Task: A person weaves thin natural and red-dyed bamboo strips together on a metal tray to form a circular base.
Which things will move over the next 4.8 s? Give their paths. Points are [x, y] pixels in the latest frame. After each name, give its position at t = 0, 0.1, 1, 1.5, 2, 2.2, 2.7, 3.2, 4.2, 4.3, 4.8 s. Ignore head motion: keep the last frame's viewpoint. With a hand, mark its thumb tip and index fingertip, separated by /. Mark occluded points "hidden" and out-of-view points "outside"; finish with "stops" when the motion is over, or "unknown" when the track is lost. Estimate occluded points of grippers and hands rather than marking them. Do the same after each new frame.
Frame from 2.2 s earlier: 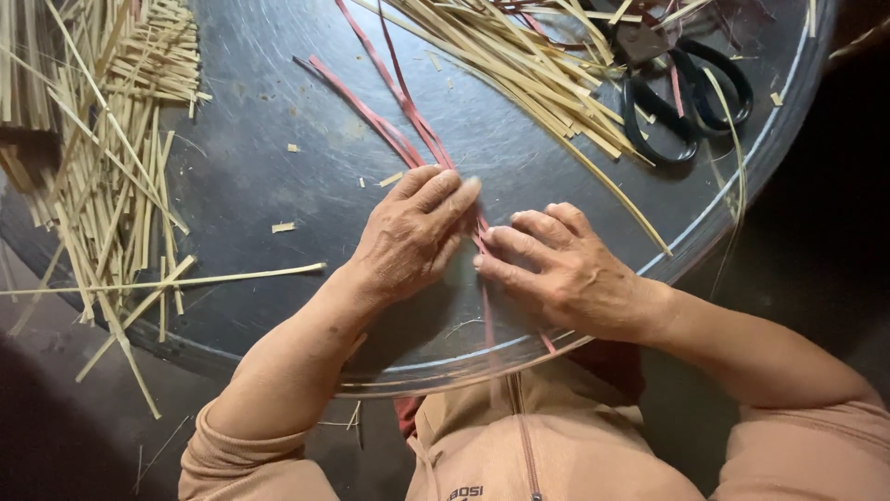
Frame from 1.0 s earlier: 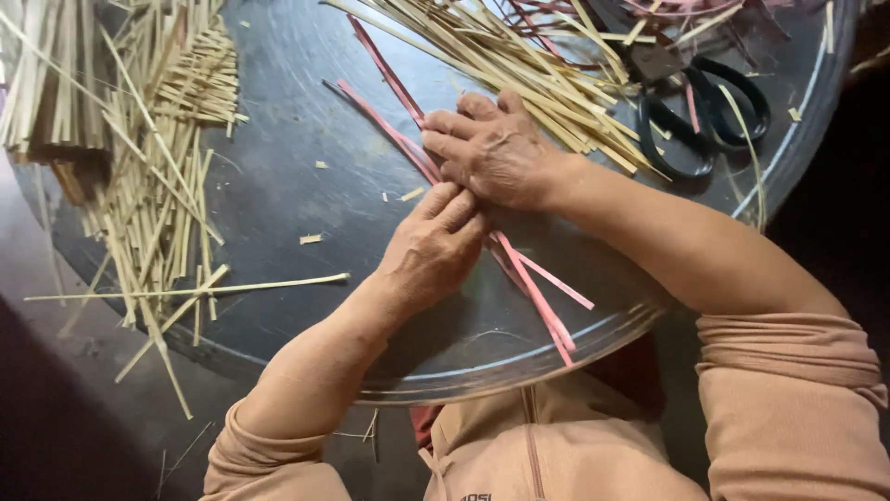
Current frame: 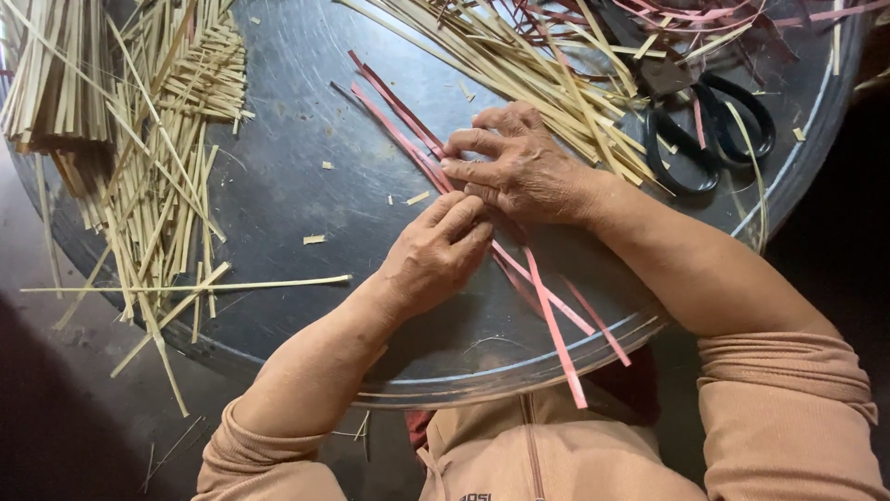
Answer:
left hand: [489, 231]/[491, 223] [490, 231]/[491, 224] [487, 233]/[489, 222] [489, 231]/[499, 219] [490, 230]/[496, 215] [491, 229]/[499, 217] [492, 231]/[502, 212] [487, 233]/[498, 213] [494, 234]/[510, 211] [499, 236]/[509, 210] [499, 227]/[502, 212]
right hand: [463, 187]/[444, 169] [460, 187]/[444, 169] [454, 179]/[441, 172] [454, 182]/[445, 179] [480, 186]/[454, 189] [477, 188]/[453, 187] [453, 169]/[445, 155] [445, 156]/[439, 149] [546, 298]/[540, 282] [549, 301]/[543, 282] [628, 52]/[617, 41]

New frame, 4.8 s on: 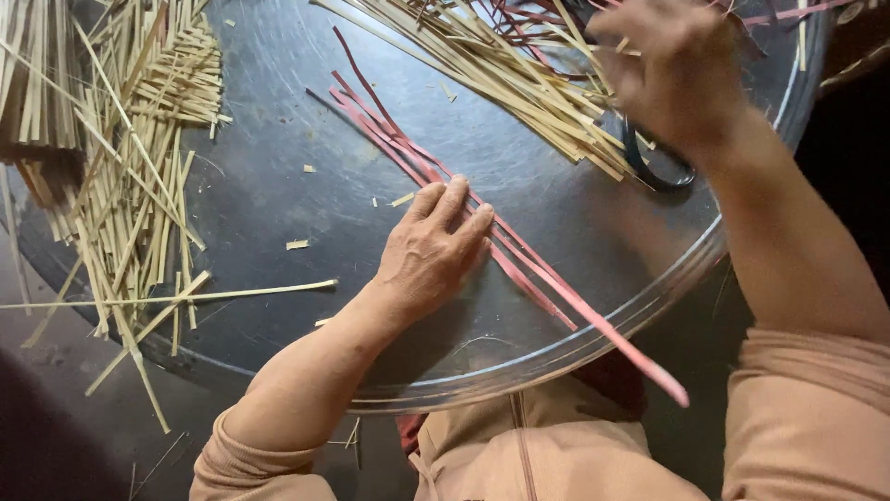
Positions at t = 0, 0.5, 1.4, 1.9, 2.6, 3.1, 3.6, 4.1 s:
bunch of pink bamboo strips: [460, 206] [457, 201] [440, 184] [440, 190] [445, 179] [449, 175] [451, 173] [444, 178]
tangled pile of red-dyed strips: [584, 17] [584, 17] [584, 17] outside outside outside outside outside
left hand: [485, 226]/[487, 211] [480, 223]/[482, 201] [465, 207]/[466, 184] [466, 216]/[469, 193] [469, 207]/[473, 188] [473, 200]/[476, 186] [474, 202]/[479, 178] [474, 206]/[472, 179]
right hand: [605, 50]/[594, 39] [621, 3]/outside [533, 36]/[540, 44] outside outside outside [561, 14]/[557, 9] outside

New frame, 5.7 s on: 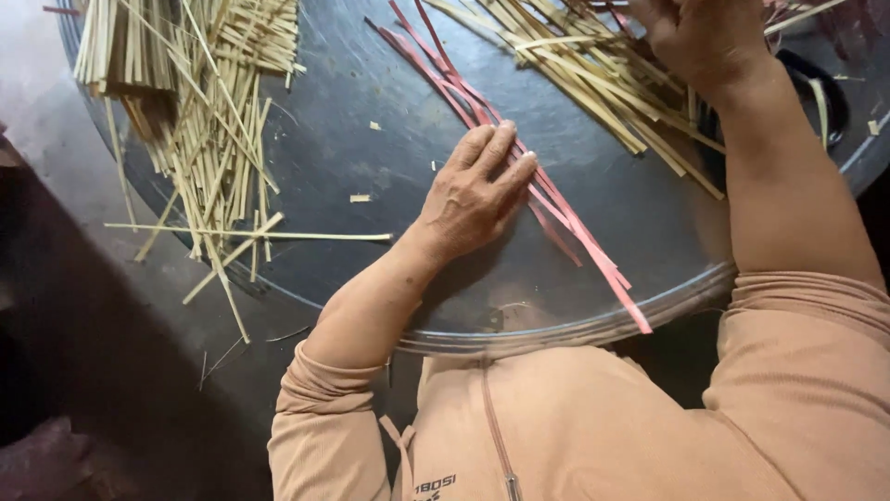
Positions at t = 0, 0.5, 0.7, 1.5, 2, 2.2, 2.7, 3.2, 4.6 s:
pink bamboo strip: hidden hidden hidden outside [459, 0] [448, 17] [451, 11] [463, 36] outside

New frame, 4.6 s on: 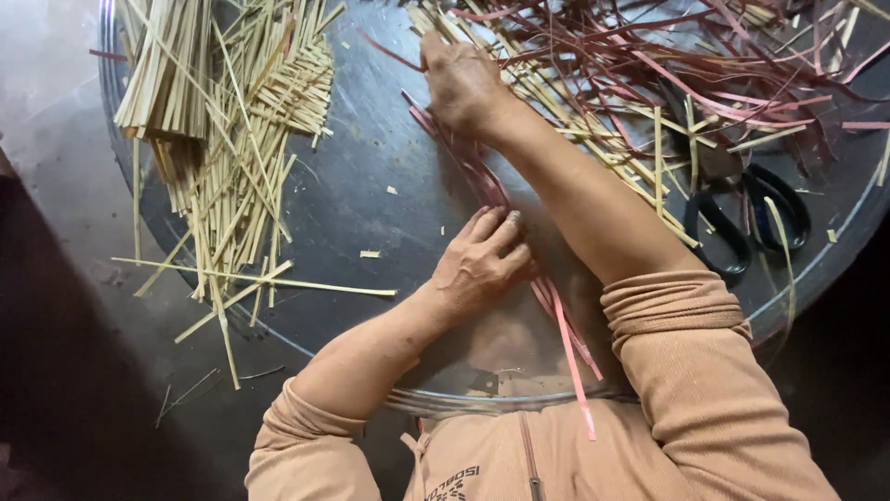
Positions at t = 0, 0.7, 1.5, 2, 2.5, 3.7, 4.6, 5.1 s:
pink bamboo strip: [442, 78] [440, 99] [488, 192] [491, 202] [487, 216] [495, 213] [490, 217] [487, 213]
left hand: [538, 251]/[523, 246] [537, 251]/[522, 245] [528, 244]/[528, 241] [541, 258]/[536, 235] [546, 259]/[535, 251] [543, 256]/[543, 231] stops
right hand: [455, 67]/[431, 71] [443, 95]/[433, 108] [502, 188]/[488, 202] [557, 178]/[544, 181] [510, 201]/[508, 199] [581, 327]/[565, 330] unknown

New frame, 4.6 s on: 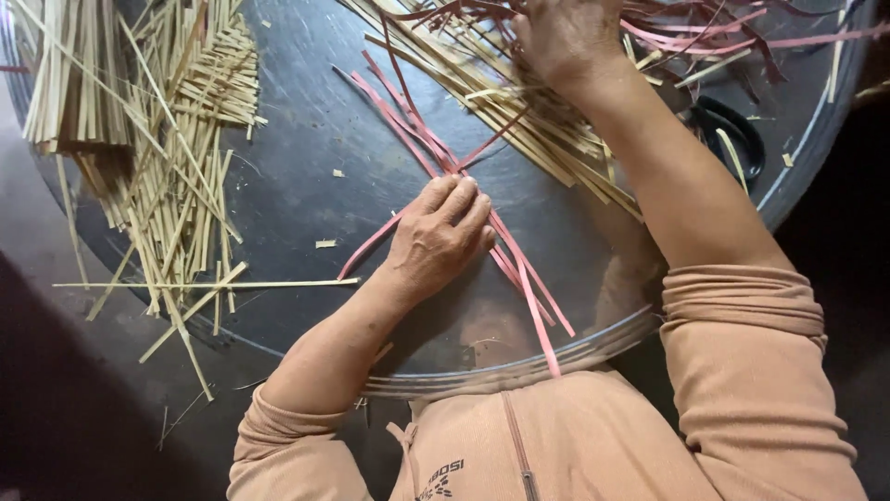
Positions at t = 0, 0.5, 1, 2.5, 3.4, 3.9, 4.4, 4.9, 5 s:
pink bamboo strip: [437, 188] [438, 186] [437, 186] [422, 195] stops
long red-pink bamboo strip: hidden hidden hidden [390, 62] [382, 68] [411, 86] [445, 106] [464, 127] [460, 138]
left hand: [490, 212]/[485, 198] [497, 219]/[494, 196] [494, 215]/[495, 195] [484, 217]/[470, 212] [484, 220]/[476, 205] [486, 220]/[480, 203] [486, 221]/[475, 210] [486, 217]/[475, 214] [487, 216]/[472, 218]

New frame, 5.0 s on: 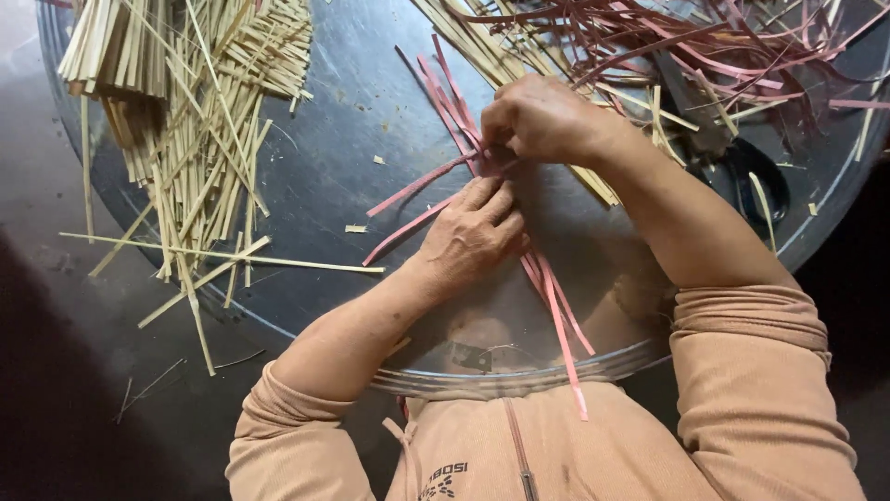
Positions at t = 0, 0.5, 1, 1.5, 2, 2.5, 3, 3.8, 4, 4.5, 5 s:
bunch of pink bamboo strips: [501, 203] [506, 198] [517, 195] [515, 196] [506, 200] [512, 203] [508, 201] stops
pink bamboo strip: [463, 196] [468, 193] [482, 188] [480, 189] [478, 192] [486, 191] [483, 189] stops
long red-pink bamboo strip: [503, 141] [502, 151] [508, 159] [509, 155] [502, 164] stops
left hand: [526, 221]/[511, 221] [538, 222]/[520, 216] [542, 222]/[530, 205] [536, 225]/[535, 195] [527, 220]/[523, 195] [526, 227]/[512, 187] [525, 237]/[511, 170] [523, 239]/[507, 167] [525, 236]/[505, 168] [527, 237]/[508, 164] [511, 227]/[501, 165]
right hand: [498, 154]/[490, 148] [518, 148]/[500, 160] [536, 159]/[521, 169] [532, 156]/[514, 169] [512, 160]/[513, 167] [518, 196]/[509, 183] [518, 202]/[509, 186] [513, 201]/[524, 195] [512, 200]/[522, 195] [511, 205]/[512, 194] [507, 206]/[512, 193]

